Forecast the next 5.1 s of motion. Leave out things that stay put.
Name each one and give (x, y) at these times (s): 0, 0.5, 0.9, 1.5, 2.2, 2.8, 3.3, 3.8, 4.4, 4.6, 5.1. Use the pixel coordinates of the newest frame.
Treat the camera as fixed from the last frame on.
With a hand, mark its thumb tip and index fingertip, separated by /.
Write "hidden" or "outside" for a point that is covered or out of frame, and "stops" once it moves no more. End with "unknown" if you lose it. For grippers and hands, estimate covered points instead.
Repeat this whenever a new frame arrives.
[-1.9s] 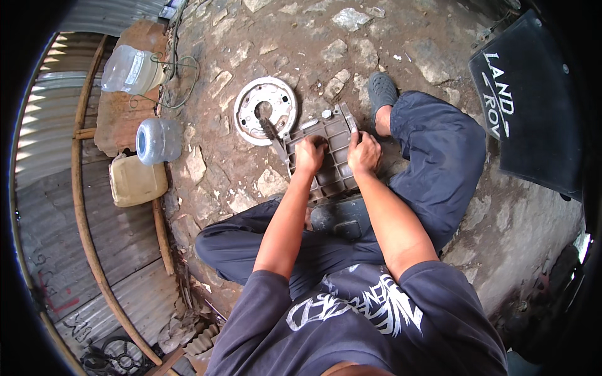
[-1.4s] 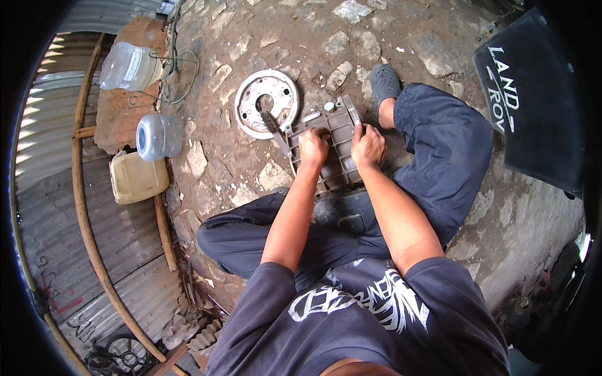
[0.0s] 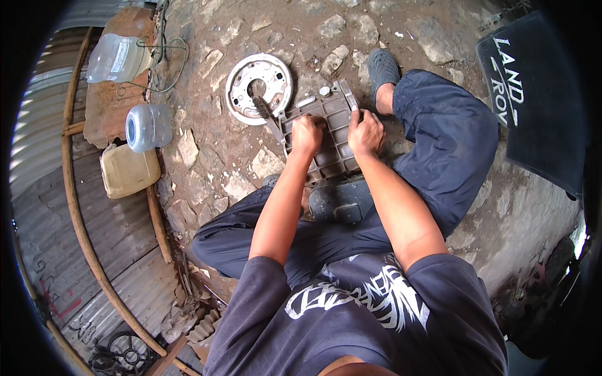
small brown piece of sandpaper: (319, 121) (319, 118) (320, 116) (321, 122) (321, 116) (324, 123) (322, 121) (297, 144) (318, 118) stops
left hand: (322, 124)/(323, 120) (324, 126)/(323, 122) (323, 123)/(324, 114) (324, 129)/(327, 124) (324, 122)/(325, 116) (326, 129)/(328, 122) (323, 124)/(326, 118) (304, 143)/(298, 140) (323, 121)/(320, 115) (322, 129)/(321, 124) (320, 124)/(320, 117)

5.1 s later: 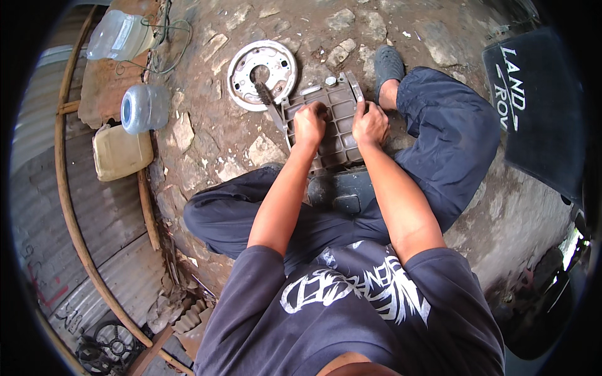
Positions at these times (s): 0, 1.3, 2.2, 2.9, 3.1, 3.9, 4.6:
small brown piece of sandpaper: (323, 111) (311, 116) (315, 111) (322, 110) stops
left hand: (323, 114)/(323, 107) (314, 119)/(316, 117) (316, 116)/(318, 114) (322, 111)/(323, 108) stops

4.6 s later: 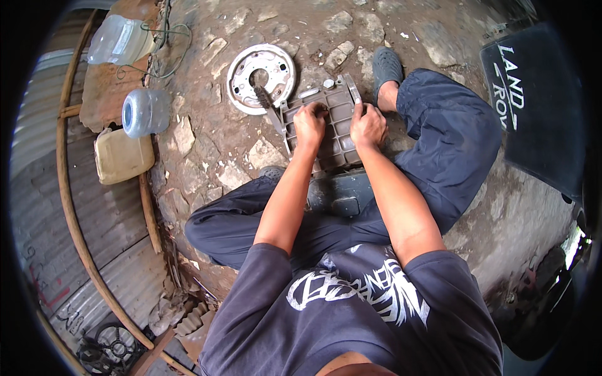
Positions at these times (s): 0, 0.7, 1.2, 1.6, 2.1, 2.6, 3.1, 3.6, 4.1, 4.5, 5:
small brown piece of sandpaper: (322, 110) (322, 108) (322, 111) (321, 110) (323, 111) (325, 114) (319, 80) (302, 121) (320, 101) (278, 115) (245, 126)
left hand: (323, 110)/(322, 106) (324, 111)/(324, 108) (324, 113)/(323, 110) (324, 111)/(323, 108) (326, 114)/(326, 110) (327, 118)/(327, 112) (320, 81)/(322, 77) (305, 123)/(301, 119) (318, 107)/(318, 104) (282, 117)/(278, 112) (242, 130)/(236, 121)
right hand: (358, 101)/(365, 108) (360, 97)/(364, 105) (359, 100)/(364, 106) (358, 99)/(364, 105) (359, 100)/(365, 106) (359, 99)/(364, 106) (358, 99)/(364, 106) (359, 97)/(367, 106) (358, 99)/(365, 108) (358, 97)/(367, 105) (293, 79)/(294, 67)

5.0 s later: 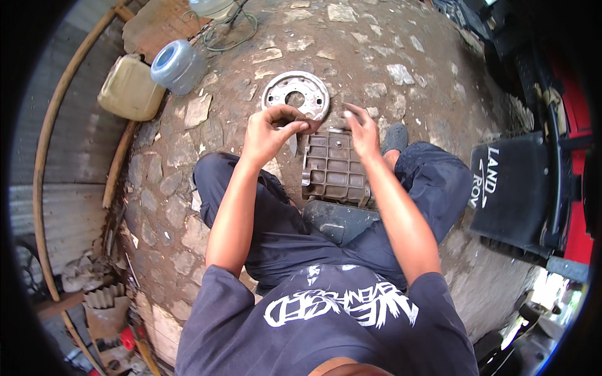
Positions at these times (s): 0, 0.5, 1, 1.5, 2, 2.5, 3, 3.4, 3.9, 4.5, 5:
small brown piece of sandpaper: (306, 124) (311, 110) (305, 93) (300, 96) (309, 86) (348, 131) (338, 153) (338, 153) (338, 146) stops
left hand: (303, 126)/(299, 117) (305, 110)/(302, 101) (303, 95)/(296, 89) (295, 101)/(296, 95) (324, 115)/(303, 89) (313, 144)/(304, 151) (313, 152)/(309, 160) stops
right hand: (345, 114)/(345, 107) (326, 107)/(321, 99) (312, 91)/(313, 90) (305, 99)/(306, 90) (314, 84)/(312, 77) (345, 137)/(345, 129) (336, 154)/(336, 149) (336, 154)/(338, 148) (336, 151)/(338, 145) (335, 149)/(337, 141) (334, 146)/(337, 140)

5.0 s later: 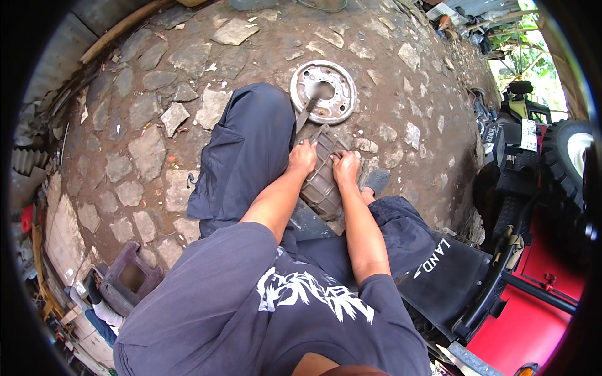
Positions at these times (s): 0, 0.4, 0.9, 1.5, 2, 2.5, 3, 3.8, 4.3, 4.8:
small brown piece of sandpaper: (336, 155) (338, 155) (336, 151) (333, 158) (335, 157) (336, 167) (329, 174) (347, 165) (333, 174) (347, 163)
right hand: (332, 154)/(338, 151) (334, 156)/(339, 153) (330, 151)/(336, 148) (328, 157)/(334, 153) (329, 156)/(336, 153) (331, 164)/(337, 163) (326, 172)/(330, 170) (338, 158)/(343, 158) (328, 173)/(333, 170) (341, 158)/(346, 161)

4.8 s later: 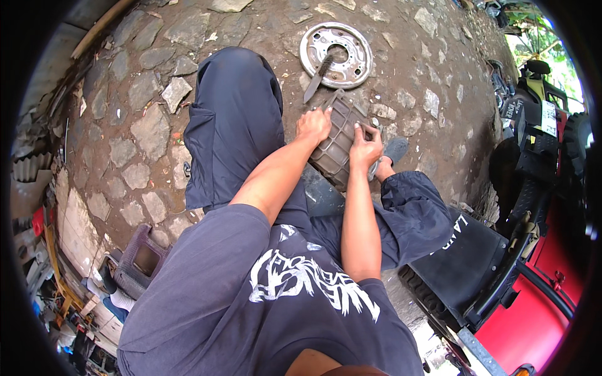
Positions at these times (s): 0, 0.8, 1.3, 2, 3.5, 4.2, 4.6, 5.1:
small brown piece of sandpaper: (364, 131) (356, 145) (358, 144) (353, 138) (359, 145) (353, 142) (355, 143) (352, 139)
right hand: (357, 125)/(363, 128) (351, 145)/(355, 143) (352, 142)/(357, 142) (347, 138)/(352, 136) (354, 145)/(358, 141) (348, 141)/(353, 137) stops

